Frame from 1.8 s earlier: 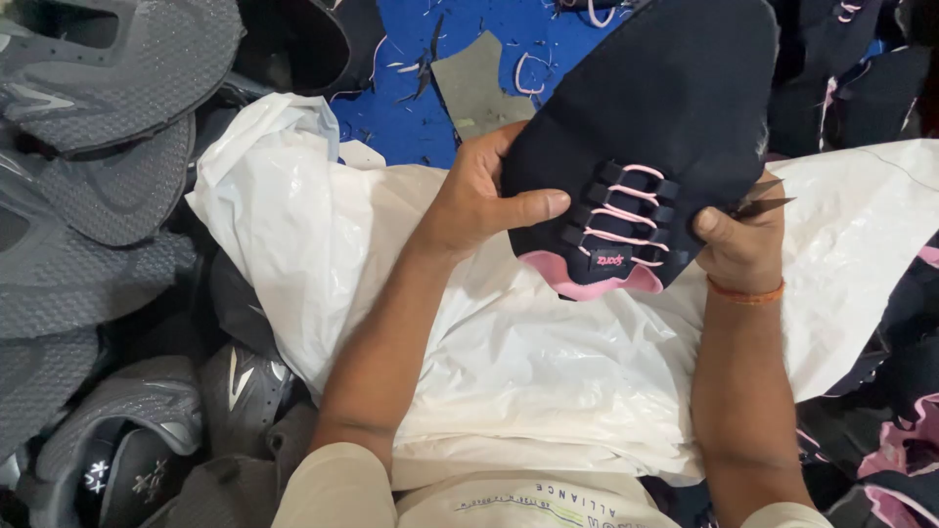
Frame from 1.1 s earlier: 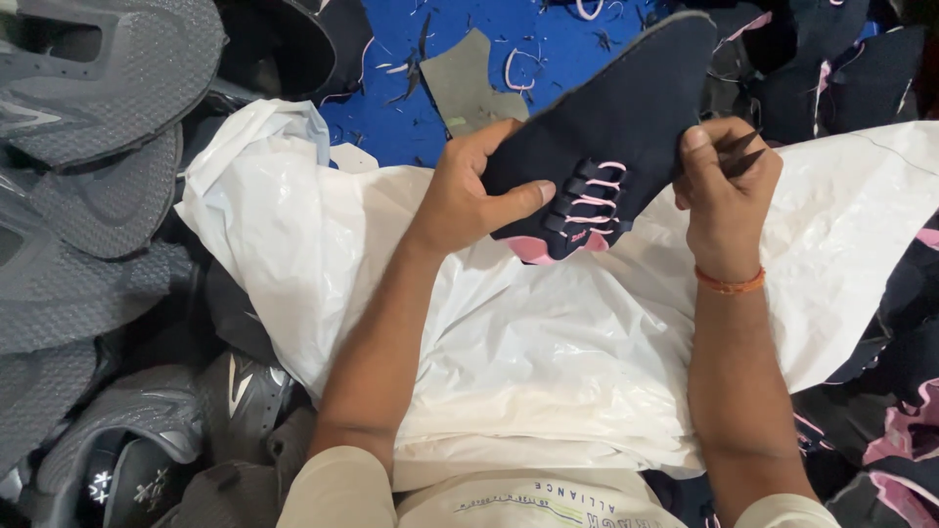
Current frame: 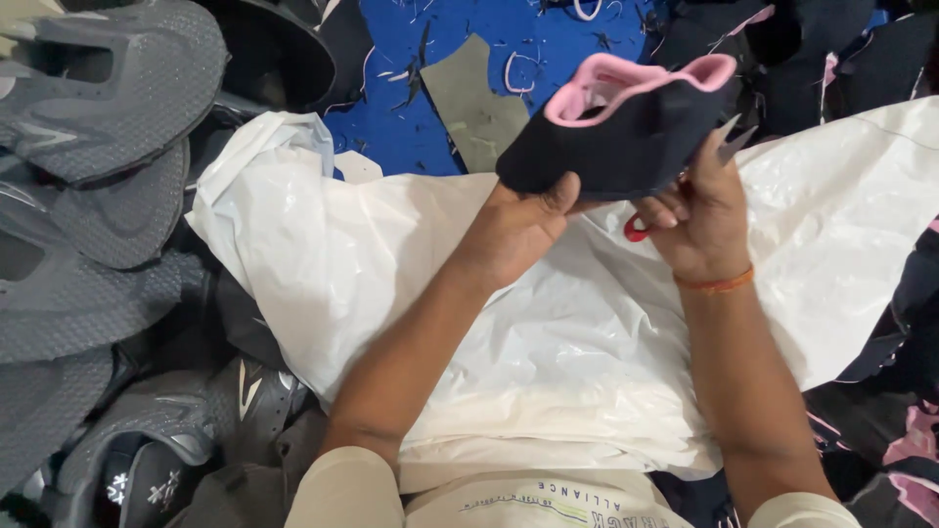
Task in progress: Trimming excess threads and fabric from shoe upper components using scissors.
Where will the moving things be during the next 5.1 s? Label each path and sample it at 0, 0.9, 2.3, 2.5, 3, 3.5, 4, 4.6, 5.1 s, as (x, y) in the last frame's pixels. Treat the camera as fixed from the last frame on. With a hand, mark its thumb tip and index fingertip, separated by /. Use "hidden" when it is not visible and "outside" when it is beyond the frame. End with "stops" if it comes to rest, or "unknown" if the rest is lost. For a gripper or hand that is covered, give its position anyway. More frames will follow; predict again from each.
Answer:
navy shoe upper with pink laces: (619, 129) (547, 112) outside outside outside stops
navy shoe upper with pink laces: hidden hidden hidden hidden hidden outside outside (838, 107) (937, 139)
red-handled scissors: (701, 164) (640, 188) (668, 157) (661, 144) (644, 138) (635, 148) (751, 132) (742, 229) (755, 265)
left hand: (566, 175)/(582, 126) (550, 136)/(546, 76) outside outside outside outside outside (587, 141)/(571, 130) (512, 222)/(513, 206)
right hand: (725, 136)/(683, 144) (621, 152)/(618, 193) (626, 145)/(626, 149) (618, 137)/(618, 142) (614, 136)/(612, 131) (612, 146)/(608, 141) (721, 93)/(763, 65) (765, 171)/(768, 171) (798, 213)/(802, 207)

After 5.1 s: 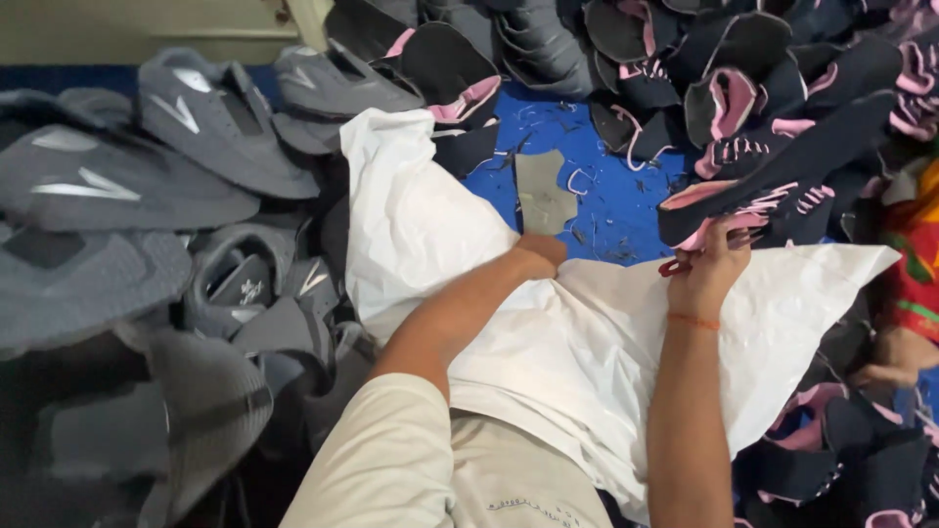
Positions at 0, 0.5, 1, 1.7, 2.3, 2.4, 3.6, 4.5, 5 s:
navy shoe upper with pink laces: (775, 173) (745, 191) (705, 182) (709, 188) (714, 175) (720, 173) (716, 186) (744, 164) (733, 173)
red-handled scissors: (704, 252) (697, 243) (669, 230) (665, 244) (664, 241) (662, 240) (673, 244) (694, 245) (691, 238)
olive-grey fabric piece: (544, 191) (544, 191) (544, 191) (540, 190) (575, 199) (569, 188) (545, 204) hidden hidden
left hand: (551, 269)/(553, 263) (565, 196)/(569, 198) (556, 227)/(558, 229) (565, 219)/(570, 220) (570, 194)/(564, 175) (557, 185)/(543, 175) (527, 196)/(524, 199) (612, 275)/(609, 273) (617, 290)/(613, 289)
right hand: (722, 213)/(725, 215) (725, 206)/(713, 211) (686, 195)/(686, 206) (684, 202)/(682, 206) (679, 207)/(674, 219) (681, 206)/(679, 217) (692, 208)/(688, 211) (710, 205)/(706, 211) (711, 197)/(705, 199)

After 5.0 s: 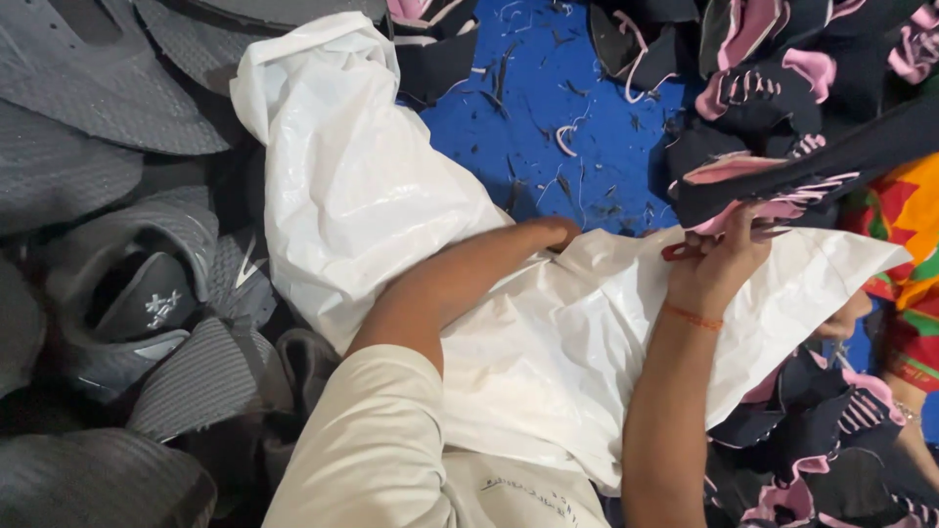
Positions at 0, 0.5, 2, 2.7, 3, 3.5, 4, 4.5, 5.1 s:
navy shoe upper with pink laces: (792, 176) (784, 164) (660, 103) (668, 109) (679, 116) (684, 96) (645, 42) (647, 122) (652, 109)
red-handled scissors: (712, 242) (710, 237) (703, 195) (701, 193) (705, 200) (695, 204) (657, 172) (719, 177) (732, 149)
left hand: (581, 244)/(574, 239) (607, 223)/(606, 220) (647, 125)/(636, 127) (648, 171)/(642, 161) (605, 83)/(591, 77) (632, 160)/(629, 151) (622, 67)/(615, 39) (608, 120)/(612, 105) (617, 84)/(622, 76)
right hand: (756, 200)/(742, 197) (745, 192)/(731, 201) (677, 169)/(685, 161) (678, 170)/(683, 167) (691, 172)/(693, 177) (680, 179)/(684, 192) (646, 126)/(660, 124) (679, 170)/(678, 152) (700, 140)/(690, 124)

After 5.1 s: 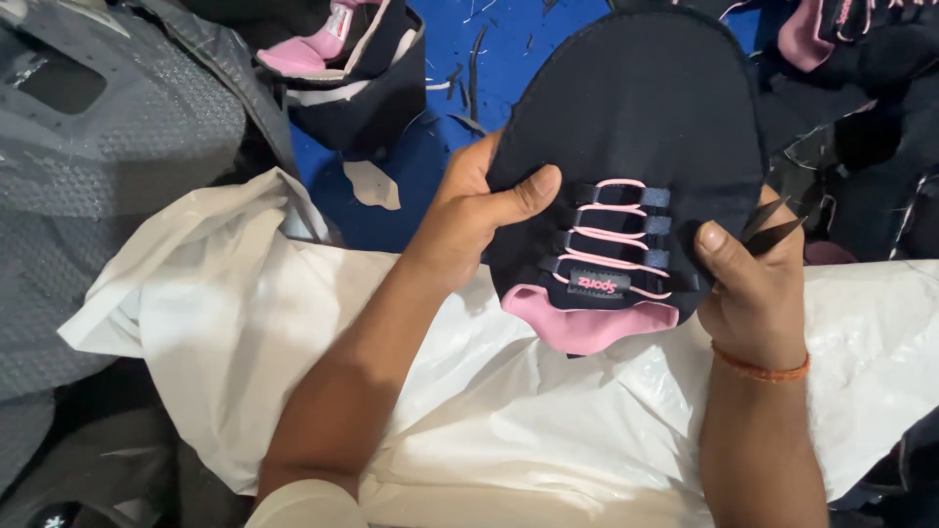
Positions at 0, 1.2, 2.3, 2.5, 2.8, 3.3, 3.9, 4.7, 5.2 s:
navy shoe upper with pink laces: (624, 183) (637, 161) (603, 143) (638, 141) (628, 149) (621, 152) (636, 159) (635, 143) (594, 151)
red-handled scissors: (763, 232) (759, 207) (723, 217) (752, 219) (742, 228) (740, 228) (755, 241) (752, 231) (706, 228)
left hand: (556, 175)/(572, 133) (582, 259)/(572, 263) (633, 259)/(643, 210) (579, 197)/(589, 177) (534, 153)/(531, 77) (539, 157)/(531, 87) (550, 187)/(557, 96) (555, 161)/(558, 123) (599, 200)/(605, 178)
right hand: (706, 223)/(694, 181) (707, 201)/(691, 184) (666, 199)/(679, 172) (692, 201)/(718, 180) (686, 203)/(705, 152) (683, 208)/(693, 181) (698, 212)/(725, 166) (701, 197)/(724, 161) (656, 203)/(662, 193)

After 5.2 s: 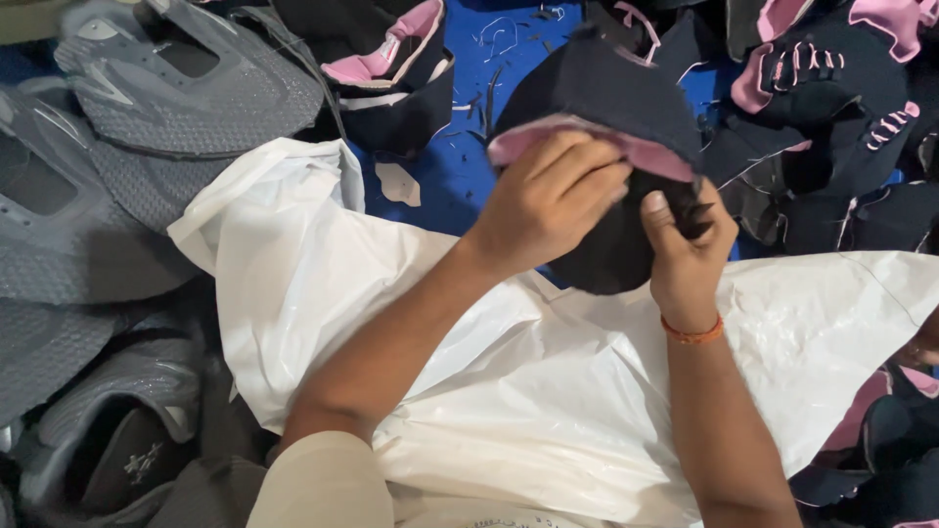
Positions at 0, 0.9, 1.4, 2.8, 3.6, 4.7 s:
navy shoe upper with pink laces: (605, 147) (579, 209) (629, 200) (587, 203) (587, 221) (602, 177)
red-handled scissors: (694, 217) (680, 227) (701, 219) (648, 239) (649, 245) (659, 231)
left hand: (608, 182)/(616, 154) (605, 183)/(595, 178) (640, 216)/(641, 192) (589, 156)/(588, 148) (602, 170)/(594, 160) (593, 182)/(596, 158)
right hand: (653, 196)/(658, 190) (635, 212)/(629, 189) (661, 199)/(677, 161) (584, 242)/(594, 208) (593, 253)/(594, 227) (624, 214)/(618, 205)

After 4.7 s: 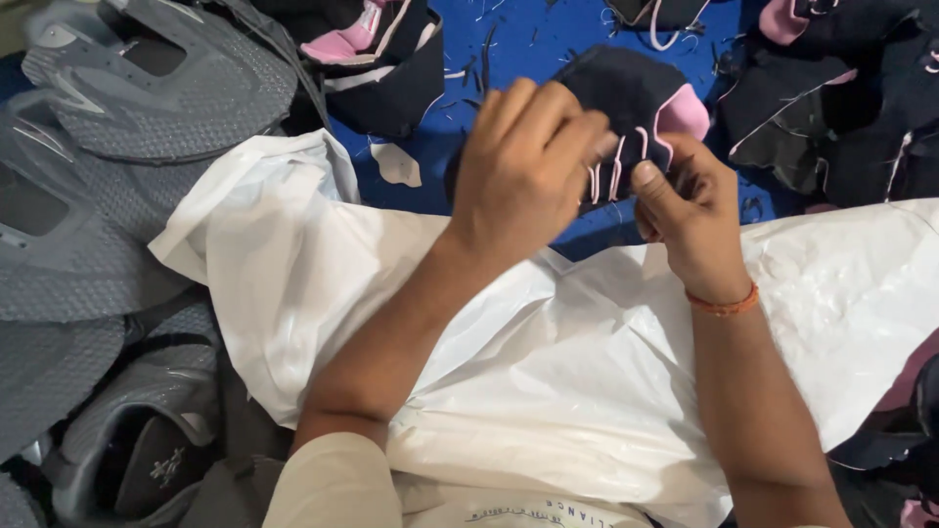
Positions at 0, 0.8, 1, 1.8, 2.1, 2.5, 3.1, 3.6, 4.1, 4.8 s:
navy shoe upper with pink laces: (609, 129) (609, 106) (603, 105) (611, 113) (606, 103) (595, 100) (596, 110) (626, 98) (624, 94) (611, 101)
red-handled scissors: (681, 183) (667, 214) (701, 181) (710, 174) (663, 215) (662, 214) (660, 211) (673, 207) (674, 215) (703, 184)
left hand: (595, 137)/(596, 109) (635, 172)/(663, 135) (619, 142)/(628, 104) (641, 177)/(640, 166) (611, 141)/(613, 124) (618, 141)/(617, 114) (623, 168)/(619, 158) (612, 154)/(612, 145) (634, 195)/(626, 172) (644, 210)/(649, 185)
right hand: (638, 168)/(632, 157) (690, 145)/(665, 139) (672, 155)/(653, 133) (689, 140)/(673, 139) (683, 136)/(665, 142) (688, 136)/(672, 146) (676, 144)/(670, 149) (687, 137)/(682, 142) (712, 134)/(704, 143) (713, 137)/(706, 143)

